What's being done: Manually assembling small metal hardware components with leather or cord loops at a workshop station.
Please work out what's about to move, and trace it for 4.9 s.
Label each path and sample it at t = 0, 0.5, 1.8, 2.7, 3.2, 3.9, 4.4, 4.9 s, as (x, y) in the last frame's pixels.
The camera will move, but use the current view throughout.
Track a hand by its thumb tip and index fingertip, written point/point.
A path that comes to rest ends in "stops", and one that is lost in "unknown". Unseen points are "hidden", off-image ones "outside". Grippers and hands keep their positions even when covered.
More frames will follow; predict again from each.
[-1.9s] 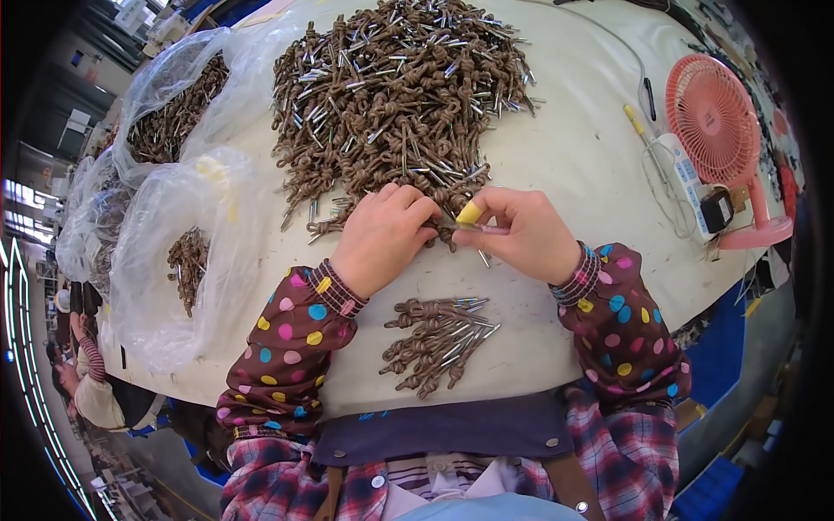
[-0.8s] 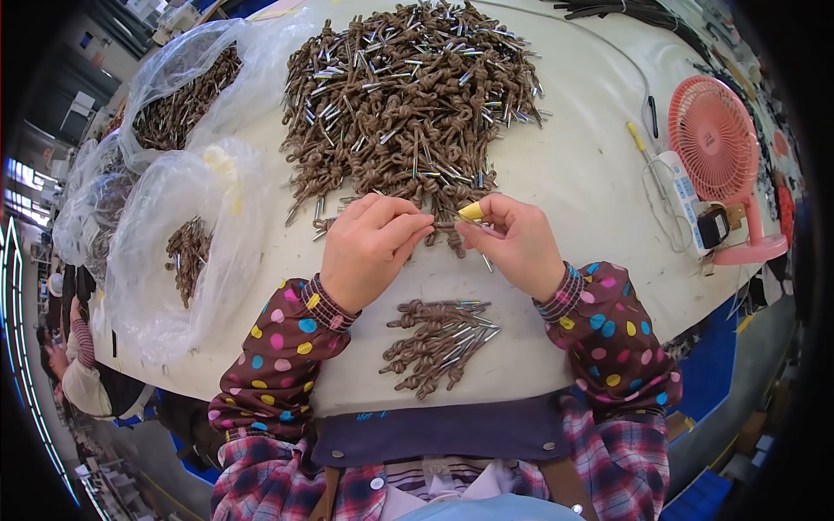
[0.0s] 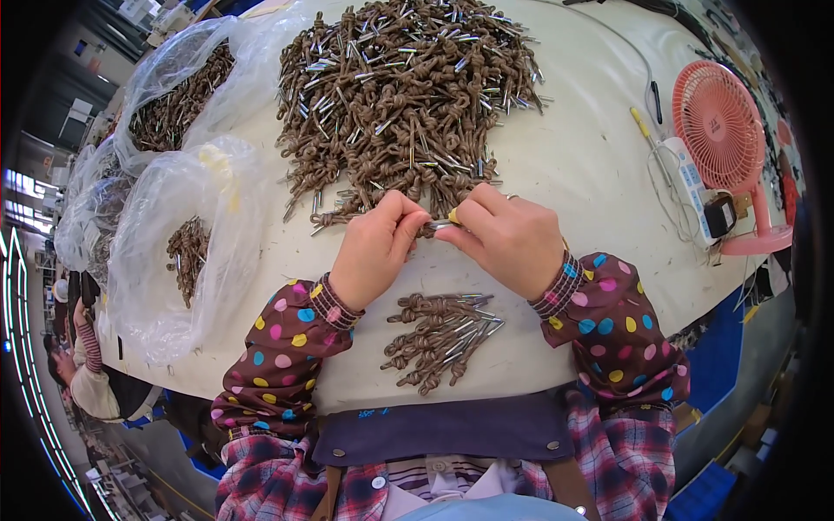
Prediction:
small pink thread snips: (446, 224) (490, 201) (482, 208) (483, 213) (480, 217) (480, 204) (445, 219) (475, 213)
knotted brown cord with metal tips: (429, 228) (445, 216) (443, 212) (438, 217) (438, 222) (431, 210) (433, 222) (451, 259)
left hand: (418, 213)/(415, 219) (423, 219)/(422, 209) (413, 222)/(427, 195) (412, 226)/(416, 210) (420, 234)/(427, 217) (411, 217)/(412, 207) stops
right hand: (447, 235)/(472, 223) (464, 205)/(482, 190) (461, 215)/(467, 205) (454, 219)/(461, 209) (453, 221)/(460, 210) (461, 214)/(483, 189) (452, 232)/(478, 222) (460, 225)/(481, 194)

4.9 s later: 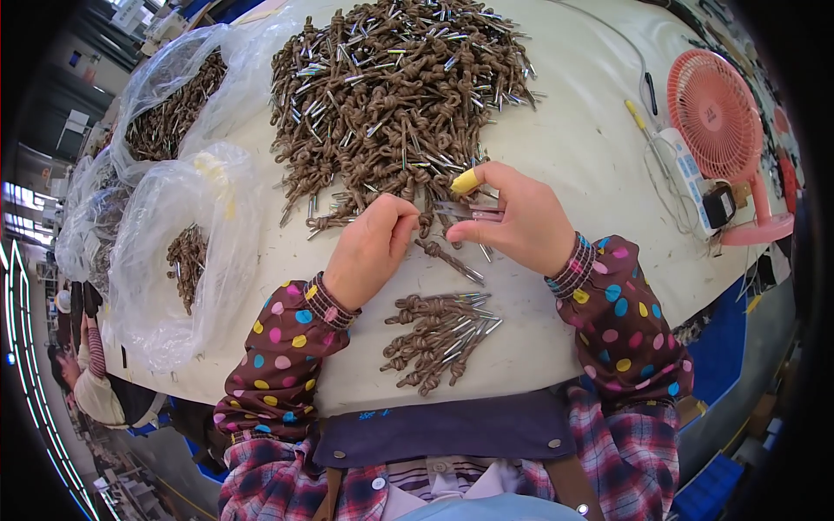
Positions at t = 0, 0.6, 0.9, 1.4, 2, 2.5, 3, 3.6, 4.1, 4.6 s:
small pink thread snips: (469, 211) (461, 296) (465, 271) (472, 218) (460, 224) (439, 228) (432, 230) (471, 212) (474, 213) (476, 203)
knotted brown cord with metal tips: (447, 258) (421, 272) (408, 278) (386, 324) stops
knotted brown cord with metal tips: hidden hidden hidden (424, 219) (427, 223) (418, 230) (417, 236) (426, 222) stops
left hand: (407, 217)/(408, 212) (415, 229)/(410, 215) (404, 223)/(398, 210) (405, 220)/(417, 215) (410, 213)/(407, 216) (410, 210)/(406, 217) (416, 215)/(408, 218) (427, 237)/(425, 202) (421, 227)/(422, 217) (410, 232)/(428, 210)
right hand: (454, 223)/(475, 191) (458, 302)/(443, 293) (448, 297)/(431, 284) (461, 228)/(456, 205) (443, 230)/(447, 229) (438, 237)/(465, 222) (439, 240)/(464, 229) (452, 216)/(454, 209) (447, 216)/(455, 211) (453, 206)/(458, 206)

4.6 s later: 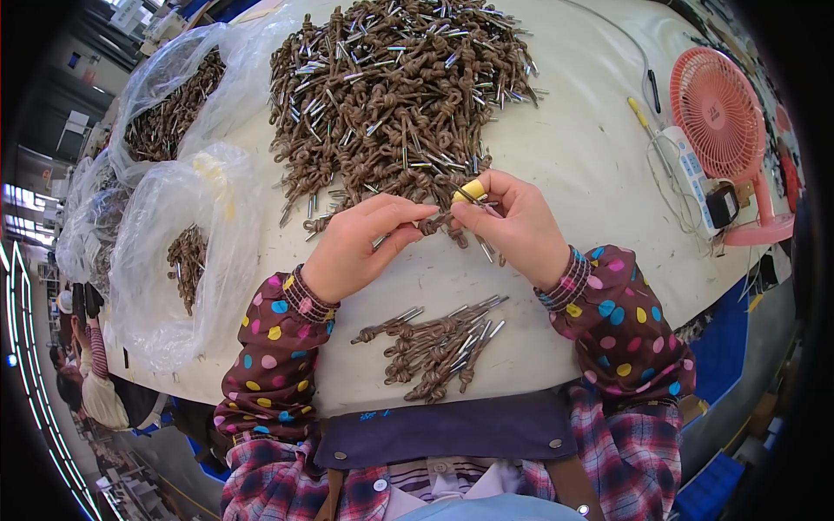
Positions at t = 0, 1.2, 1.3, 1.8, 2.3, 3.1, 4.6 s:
small pink thread snips: (477, 203) (472, 208) (470, 209) (448, 219) (437, 227) (499, 250) (467, 205)
knotted brown cord with metal tips: (431, 224) (433, 215) (430, 217) (427, 221) (426, 228) (454, 286) (486, 293)
left hand: (410, 233)/(429, 211) (407, 218)/(410, 210) (408, 218)/(410, 208) (408, 220)/(407, 210) (417, 228)/(413, 217) (447, 236)/(447, 216) (414, 225)/(420, 211)
right hand: (454, 207)/(459, 207) (449, 212)/(453, 206) (450, 215)/(454, 205) (447, 232)/(473, 210) (445, 240)/(470, 224) (484, 276)/(487, 249) (450, 218)/(465, 244)

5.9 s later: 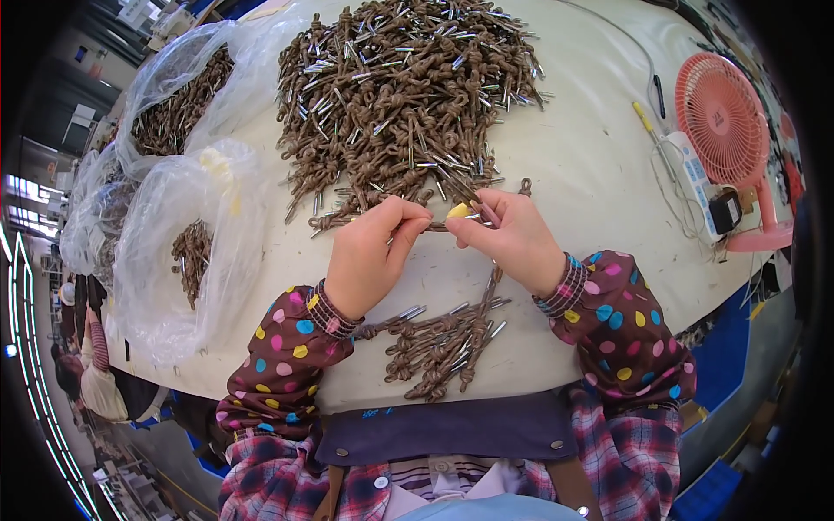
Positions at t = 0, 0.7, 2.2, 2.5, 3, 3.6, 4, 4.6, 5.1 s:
small pink thread snips: (474, 206) (441, 229) (465, 219) (467, 217) (468, 217) (471, 213) (470, 204) (459, 210) (444, 228)
right hand: (451, 222)/(461, 229) (445, 239)/(475, 228) (448, 228)/(454, 230) (452, 227)/(458, 228) (452, 228)/(457, 227) (450, 218)/(455, 221) (449, 216)/(455, 222) (455, 222)/(480, 205) (453, 239)/(478, 228)

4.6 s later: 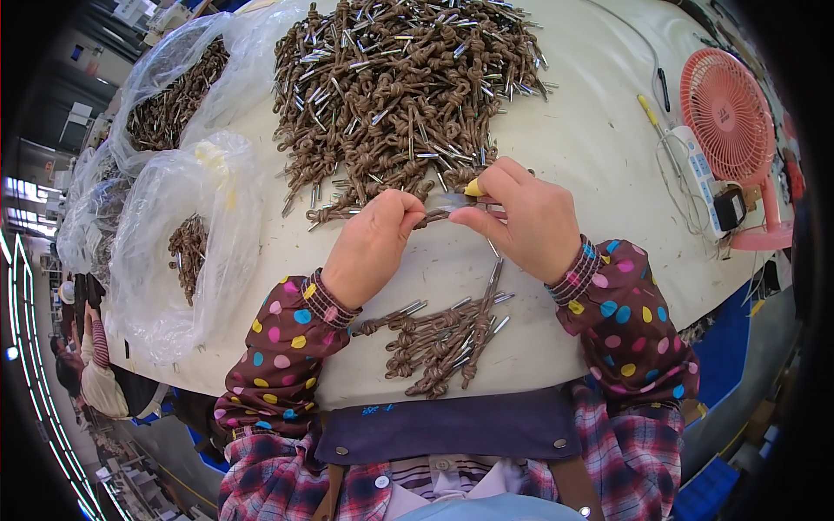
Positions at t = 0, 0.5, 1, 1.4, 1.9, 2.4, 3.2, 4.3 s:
small pink thread snips: (461, 202) (445, 221) (449, 220) (471, 205) (475, 210) (469, 261) (486, 200) (447, 217)
knotted brown cord with metal tips: (431, 218) (428, 225) (428, 225) (431, 222) (428, 217) (431, 286) hidden hidden
knotted brown cord with metal tips: hidden hidden hidden hidden hidden (410, 200) (433, 193) (424, 222)
left hand: (412, 212)/(410, 206) (416, 216)/(417, 210) (417, 217)/(417, 210) (412, 214)/(413, 209) (388, 194)/(386, 191) (405, 210)/(400, 190) (408, 199)/(410, 182) (420, 204)/(421, 211)
right hand: (457, 214)/(483, 197) (455, 232)/(481, 221) (456, 233)/(481, 217) (456, 222)/(479, 199) (460, 222)/(472, 202) (460, 268)/(465, 240) (465, 206)/(466, 192) (451, 228)/(478, 213)

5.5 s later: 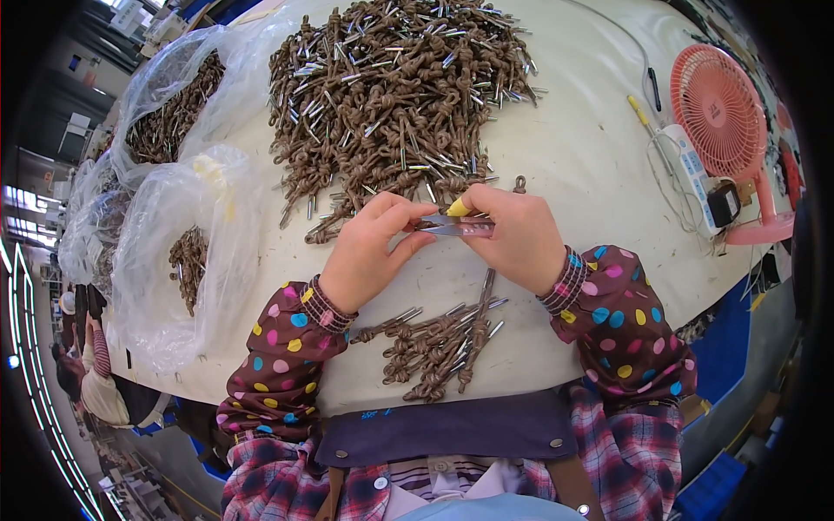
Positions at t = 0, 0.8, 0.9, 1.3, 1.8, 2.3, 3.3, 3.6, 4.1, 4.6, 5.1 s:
small pink thread snips: (459, 227) (467, 216) (461, 219) (454, 230) (441, 225) (452, 230) (470, 221) (490, 191) (493, 181) (473, 213) (463, 209)
knotted brown cord with metal tips: (420, 224) (431, 230) (427, 232) (419, 231) (422, 229) (424, 236) (426, 213) (447, 245) (453, 287) stops
knotted brown cord with metal tips: hidden hidden hidden hidden hidden hidden hidden hidden (451, 186) (420, 213) (434, 221)
left hand: (425, 239)/(428, 211) (417, 224)/(420, 219) (415, 223)/(415, 219) (411, 216)/(409, 216) (416, 221)/(409, 217) (423, 229)/(413, 224) (402, 214)/(403, 191) (423, 256)/(427, 233) (430, 219)/(421, 192) (412, 225)/(415, 200) (412, 223)/(417, 210)
right hand: (466, 227)/(463, 210) (453, 222)/(461, 205) (451, 225)/(461, 204) (451, 237)/(471, 205) (446, 238)/(469, 220) (445, 238)/(468, 221) (465, 225)/(475, 206) (466, 208)/(482, 187) (475, 188)/(489, 172) (455, 217)/(461, 203) (447, 220)/(459, 233)

